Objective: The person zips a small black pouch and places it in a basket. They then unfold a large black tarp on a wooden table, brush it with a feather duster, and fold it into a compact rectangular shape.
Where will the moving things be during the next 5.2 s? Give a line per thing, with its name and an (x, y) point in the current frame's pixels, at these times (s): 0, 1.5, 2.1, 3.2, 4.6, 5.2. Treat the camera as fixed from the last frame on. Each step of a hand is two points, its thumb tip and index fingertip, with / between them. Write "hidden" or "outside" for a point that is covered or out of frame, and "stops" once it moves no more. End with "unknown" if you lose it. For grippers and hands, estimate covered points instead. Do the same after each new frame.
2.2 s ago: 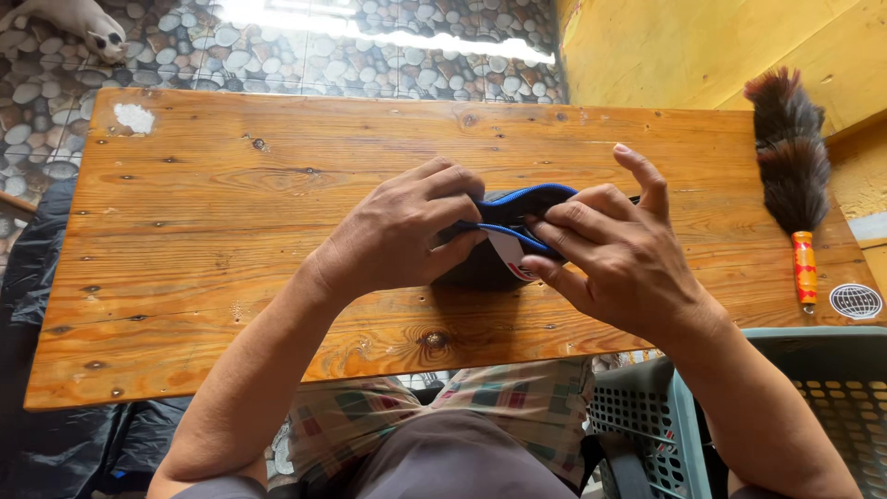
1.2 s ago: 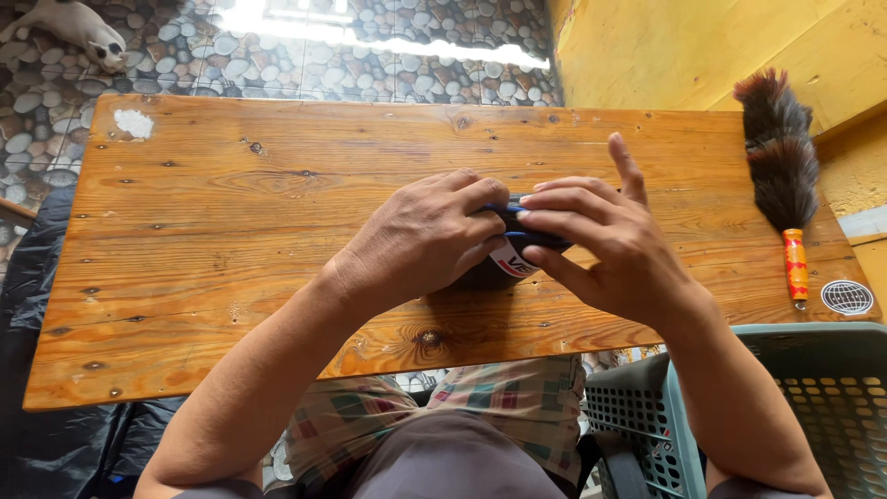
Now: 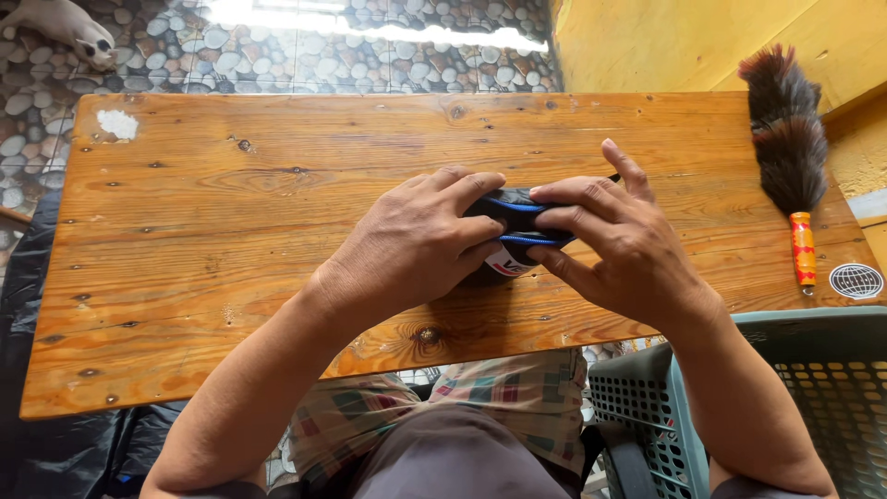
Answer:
black VISION pouch with blue zipper: (510, 236) (508, 242) (495, 242) (479, 244) (465, 250) (463, 251)
left hand: (503, 242)/(487, 238) (505, 233)/(489, 239) (489, 237)/(461, 238) (472, 237)/(444, 234) (457, 234)/(438, 225) (451, 230)/(450, 221)
right hand: (530, 251)/(538, 225) (517, 237)/(518, 219) (516, 230)/(516, 219) (498, 227)/(501, 219) (480, 228)/(488, 219) (477, 227)/(483, 220)

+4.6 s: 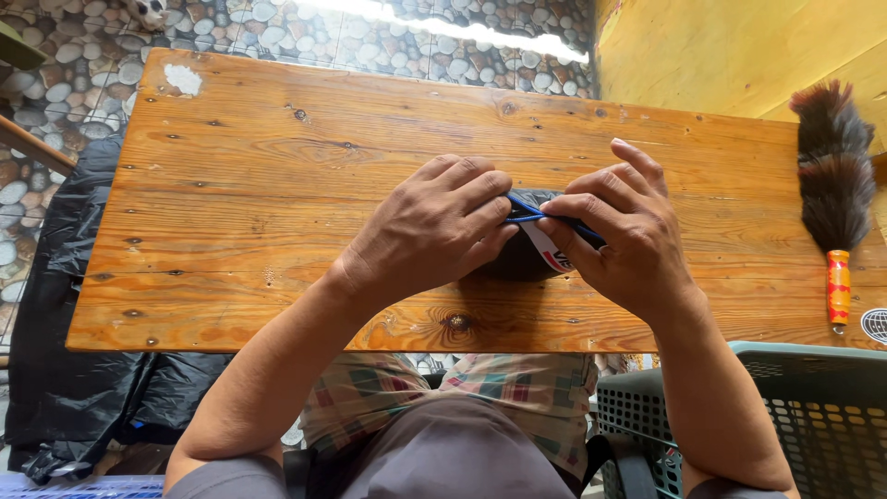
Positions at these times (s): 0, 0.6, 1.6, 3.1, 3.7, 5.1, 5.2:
black VISION pouch with blue zipper: (524, 238) (522, 239) (520, 240) (485, 229) (481, 244) (502, 216) (500, 211)
left hand: (521, 221)/(503, 209) (515, 216)/(516, 207) (519, 213)/(515, 203) (496, 221)/(485, 221) (490, 234)/(494, 224) (478, 195)/(479, 176) (467, 189)/(466, 173)
right hand: (539, 219)/(548, 211) (537, 217)/(544, 212) (526, 213)/(530, 206) (466, 225)/(441, 204) (457, 229)/(480, 230) (582, 172)/(593, 156) (574, 226)/(587, 167)

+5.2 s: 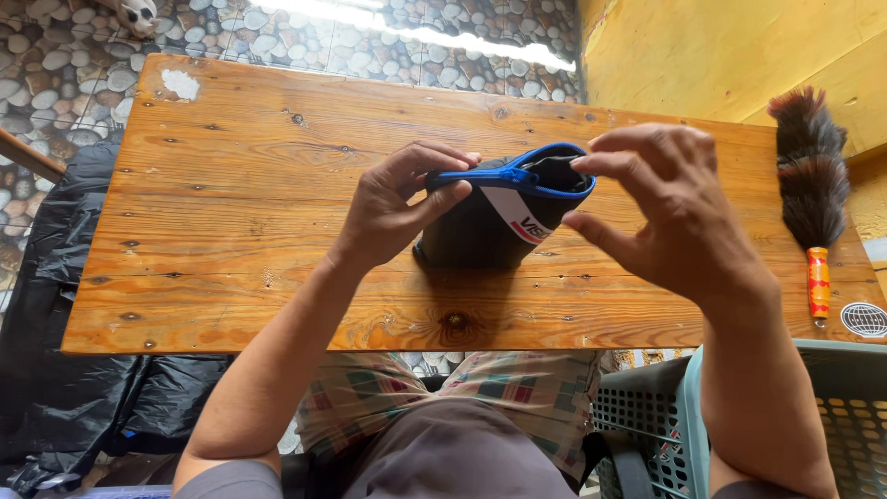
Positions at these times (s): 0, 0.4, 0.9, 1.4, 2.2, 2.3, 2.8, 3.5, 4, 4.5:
black VISION pouch with blue zipper: (496, 211) (522, 213) (544, 219) (545, 219) (559, 223) (555, 224) (552, 227) (550, 230) (537, 229) (532, 223)
left hand: (464, 189)/(463, 174) (530, 228)/(551, 175) (536, 220)/(526, 206) (535, 219)/(531, 205) (560, 219)/(543, 214) (563, 235)/(539, 219) (547, 216)/(531, 220) (550, 209)/(565, 192) (543, 203)/(530, 191) (532, 226)/(532, 196)
right hand: (567, 224)/(578, 167) (549, 220)/(552, 184) (565, 221)/(580, 182) (563, 219)/(574, 188) (561, 220)/(567, 208) (562, 224)/(572, 207) (564, 220)/(572, 213) (561, 213)/(576, 212) (560, 208)/(562, 195) (559, 205)/(561, 191)

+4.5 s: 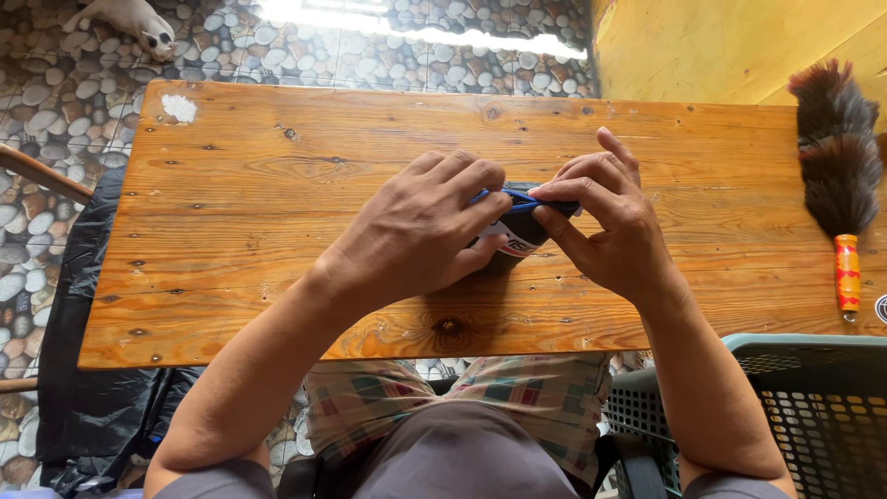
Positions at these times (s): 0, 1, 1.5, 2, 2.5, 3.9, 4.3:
black VISION pouch with blue zipper: (507, 230) (502, 235) (497, 231) (498, 233) (509, 237) (522, 234) (524, 242)
left hand: (505, 233)/(502, 203) (502, 216)/(493, 202) (460, 208)/(480, 195) (459, 204)/(470, 201) (505, 185)/(516, 189) (529, 186)/(539, 186) (540, 190)/(552, 189)
right hand: (536, 209)/(537, 195) (518, 215)/(520, 196) (518, 212)/(520, 194) (518, 213)/(519, 193) (521, 211)/(534, 177) (548, 229)/(545, 201) (549, 218)/(554, 201)

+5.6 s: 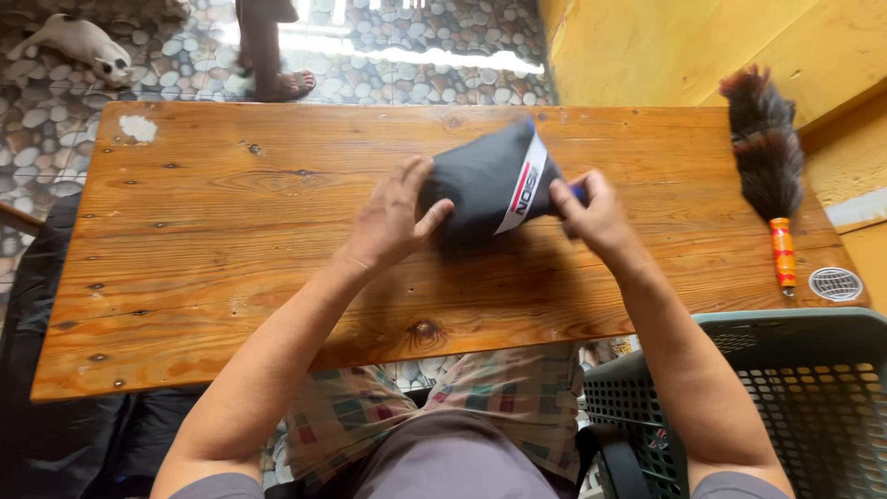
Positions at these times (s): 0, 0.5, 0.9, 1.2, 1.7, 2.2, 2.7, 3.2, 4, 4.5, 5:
black VISION pouch with blue zipper: (488, 184) (482, 189) (489, 191) (487, 196) (488, 197) (489, 194) (490, 168) (448, 215) (456, 199) (451, 191) (456, 198)
feather duster with orange handle: (769, 173) (769, 173) (762, 169) (745, 156) (601, 177) (581, 115) (599, 74) (479, 160) (517, 207) (496, 213) (500, 134)
left hand: (451, 207)/(432, 162) (477, 219)/(455, 164) (456, 208)/(426, 194) (450, 207)/(425, 194) (451, 212)/(427, 197) (460, 201)/(432, 189) (462, 198)/(435, 135) (396, 261)/(420, 203) (400, 234)/(387, 222) (394, 228)/(378, 216) (440, 188)/(409, 165)
right hand: (554, 186)/(565, 193) (501, 209)/(510, 163) (766, 223)/(808, 216) (749, 215)/(754, 221) (631, 268)/(634, 226) (579, 194)/(591, 197) (558, 183)/(572, 183) (569, 289)/(555, 245) (617, 296)/(604, 253) (601, 298)/(584, 255) (512, 231)/(524, 218)

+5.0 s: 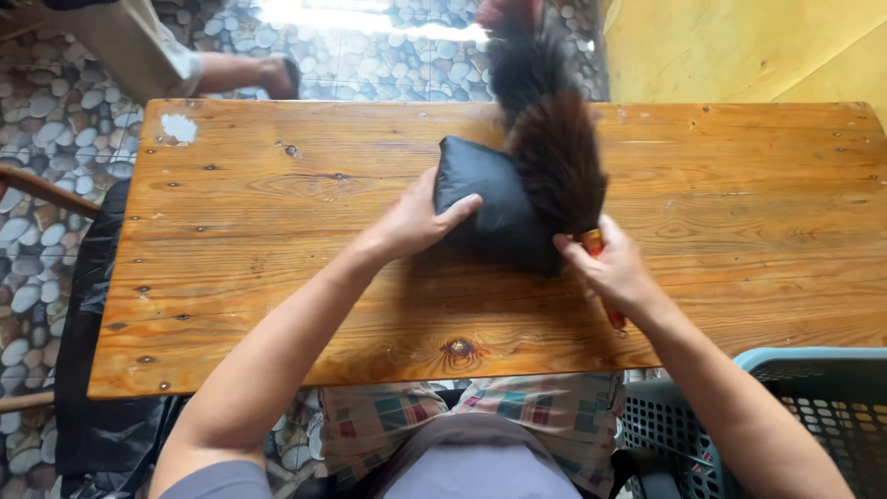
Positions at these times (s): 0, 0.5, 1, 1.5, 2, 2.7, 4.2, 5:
black VISION pouch with blue zipper: (496, 208) (481, 198) (478, 233) (481, 234) (489, 231) (471, 182) (472, 189) (801, 355)
feather duster with orange handle: (554, 155) (572, 155) (620, 215) (524, 251) (834, 169) (828, 196) (828, 196) hidden
left hand: (480, 201)/(448, 170) (462, 218)/(445, 156) (426, 242)/(449, 251) (409, 267)/(449, 254) (405, 260)/(463, 233) (402, 156)/(400, 150) (440, 187)/(434, 176) (725, 314)/(718, 321)
right hand: (555, 246)/(569, 231) (579, 249)/(585, 237) (673, 306)/(677, 295) (635, 326)/(618, 305) (838, 241)/(860, 239) (518, 161)/(520, 135) (524, 167)/(510, 161) outside/(847, 300)

